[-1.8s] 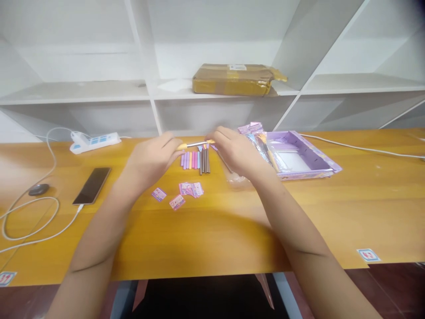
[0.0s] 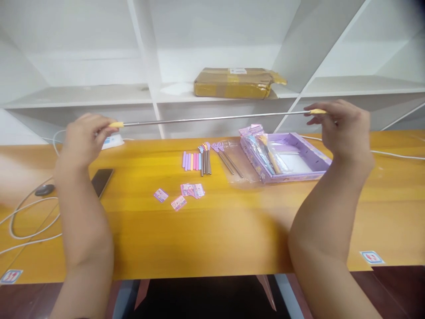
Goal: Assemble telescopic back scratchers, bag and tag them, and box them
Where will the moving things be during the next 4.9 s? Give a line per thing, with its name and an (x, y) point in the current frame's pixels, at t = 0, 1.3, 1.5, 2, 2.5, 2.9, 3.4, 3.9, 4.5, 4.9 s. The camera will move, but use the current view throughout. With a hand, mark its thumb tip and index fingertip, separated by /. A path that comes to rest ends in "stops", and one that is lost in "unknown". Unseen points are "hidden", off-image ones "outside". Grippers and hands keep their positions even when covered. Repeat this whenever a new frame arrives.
yellow telescopic back scratcher: (214, 118) (214, 118) (213, 118) (197, 144) (195, 146) (192, 145) (190, 146) (190, 141) (212, 121) (215, 118)
left hand: (115, 125)/(117, 130) (123, 129)/(123, 131) (123, 129)/(123, 132) (179, 146)/(180, 145) (179, 151)/(180, 150) (173, 148)/(169, 153) (170, 151)/(169, 155) (161, 150)/(156, 153) (108, 141)/(96, 143) (112, 142)/(100, 143)
right hand: (324, 120)/(303, 112) (313, 113)/(303, 109) (311, 113)/(300, 110) (226, 142)/(218, 143) (221, 148)/(217, 150) (213, 146)/(218, 149) (214, 148)/(216, 152) (232, 139)/(224, 142) (325, 118)/(309, 113) (328, 113)/(315, 105)

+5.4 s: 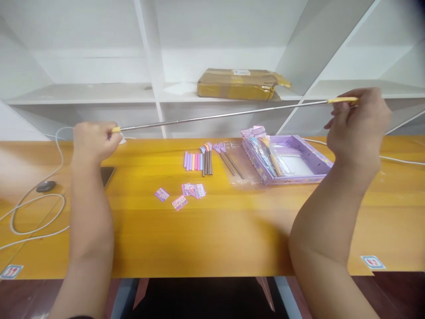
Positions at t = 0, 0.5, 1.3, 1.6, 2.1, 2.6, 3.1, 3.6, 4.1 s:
yellow telescopic back scratcher: (222, 115) (220, 117) (204, 134) (187, 153) (190, 156) (190, 155) (190, 153) (191, 148) (208, 126)
left hand: (118, 138)/(107, 140) (119, 138)/(109, 142) (159, 144)/(156, 154) (178, 155)/(174, 163) (182, 157)/(175, 165) (181, 156)/(175, 164) (180, 155)/(176, 164) (176, 151)/(172, 160) (125, 137)/(118, 142)
right hand: (342, 111)/(336, 97) (343, 110)/(323, 103) (265, 127)/(254, 123) (215, 150)/(211, 150) (204, 156)/(208, 156) (205, 154)/(210, 157) (206, 153)/(210, 156) (217, 146)/(216, 150) (302, 123)/(287, 122)

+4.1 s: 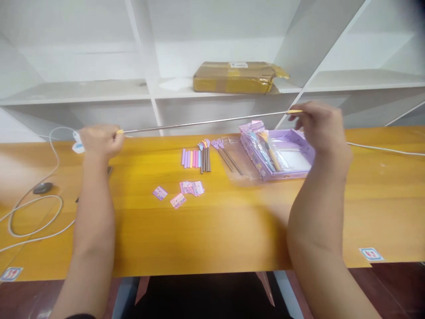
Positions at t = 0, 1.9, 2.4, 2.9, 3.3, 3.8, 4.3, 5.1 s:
yellow telescopic back scratcher: (205, 122) (213, 120) (203, 126) (182, 146) (182, 147) (183, 152) (182, 148) hidden
clear plastic bag: hidden hidden hidden hidden hidden (244, 170) (245, 166) (198, 153)
left hand: (120, 136)/(113, 142) (124, 137)/(122, 145) (149, 139)/(147, 146) (173, 149)/(171, 159) (172, 150)/(169, 160) (177, 155)/(176, 160) (174, 157)/(181, 153) (214, 177)/(208, 174)

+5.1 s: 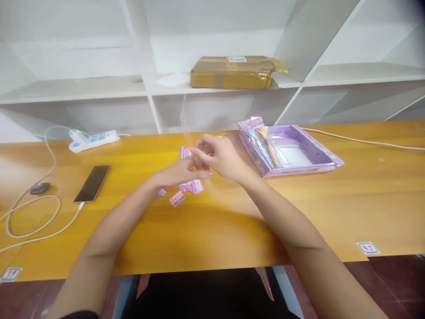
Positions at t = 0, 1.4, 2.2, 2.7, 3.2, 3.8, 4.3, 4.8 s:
yellow telescopic back scratcher: hidden (212, 155) (211, 155) (210, 155) (208, 155) (200, 152) (181, 134) (172, 134)
clear plastic bag: (195, 151) (160, 131) (156, 130) (158, 131) (162, 127) (171, 135) (147, 122) (132, 113)
left hand: (212, 174)/(206, 172) (166, 118)/(168, 125) (163, 117)/(166, 123) (169, 121)/(169, 125) (174, 125)/(173, 131) (191, 140)/(189, 139) (160, 118)/(159, 124) (181, 131)/(177, 135)
right hand: (191, 149)/(198, 156) (215, 155)/(215, 165) (211, 155)/(216, 167) (209, 156)/(212, 167) (208, 157)/(213, 168) (201, 155)/(195, 132) (208, 150)/(221, 161) (201, 154)/(205, 158)

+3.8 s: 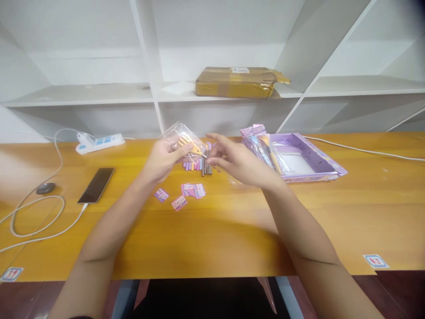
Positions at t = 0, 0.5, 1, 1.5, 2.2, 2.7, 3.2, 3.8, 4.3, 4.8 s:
yellow telescopic back scratcher: (205, 157) (187, 139) (179, 140) (171, 135) (171, 137) (168, 130) (161, 124) (171, 129) stops
clear plastic bag: (178, 140) (157, 127) (143, 119) (131, 113) (138, 115) (159, 121) (156, 119) (163, 118) (167, 116) (163, 113)
left hand: (197, 146)/(195, 144) (169, 124)/(166, 129) (187, 136)/(183, 140) (176, 128)/(173, 132) (176, 127)/(176, 132) (200, 145)/(201, 151) (188, 136)/(189, 142) (199, 153)/(200, 153) (207, 172)/(203, 158) (204, 168)/(202, 158)
right hand: (206, 160)/(201, 138) (213, 155)/(225, 166) (206, 159)/(209, 163) (217, 157)/(225, 169) (209, 166)/(213, 172) (201, 159)/(213, 166) (206, 164)/(210, 150) (204, 163)/(204, 166) (203, 160)/(208, 162) (201, 162)/(210, 155)

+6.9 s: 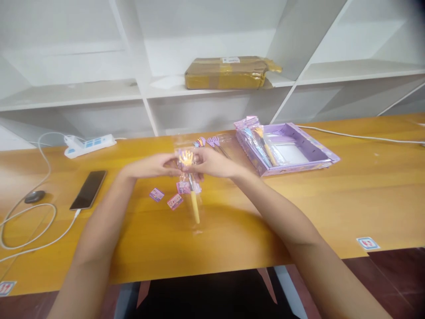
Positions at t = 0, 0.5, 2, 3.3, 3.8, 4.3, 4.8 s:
yellow telescopic back scratcher: (192, 188) (187, 200) (189, 202) (192, 205) (193, 207) (194, 209) (194, 211)
clear plastic bag: (191, 183) (186, 196) (188, 199) (191, 200) (191, 201) (193, 204) (194, 206)
small purple tag card: (197, 187) (197, 187) (198, 177) (192, 142) (193, 141) (186, 150) (184, 157)
left hand: (183, 176)/(188, 167) (183, 157)/(180, 157) (181, 147)/(177, 149) (184, 144)/(180, 145) (184, 144)/(182, 145) stops
right hand: (179, 173)/(183, 165) (187, 190)/(186, 180) (201, 177)/(201, 175) (195, 146)/(197, 134) (197, 145)/(198, 133) (194, 149)/(185, 143) (194, 153)/(179, 150)

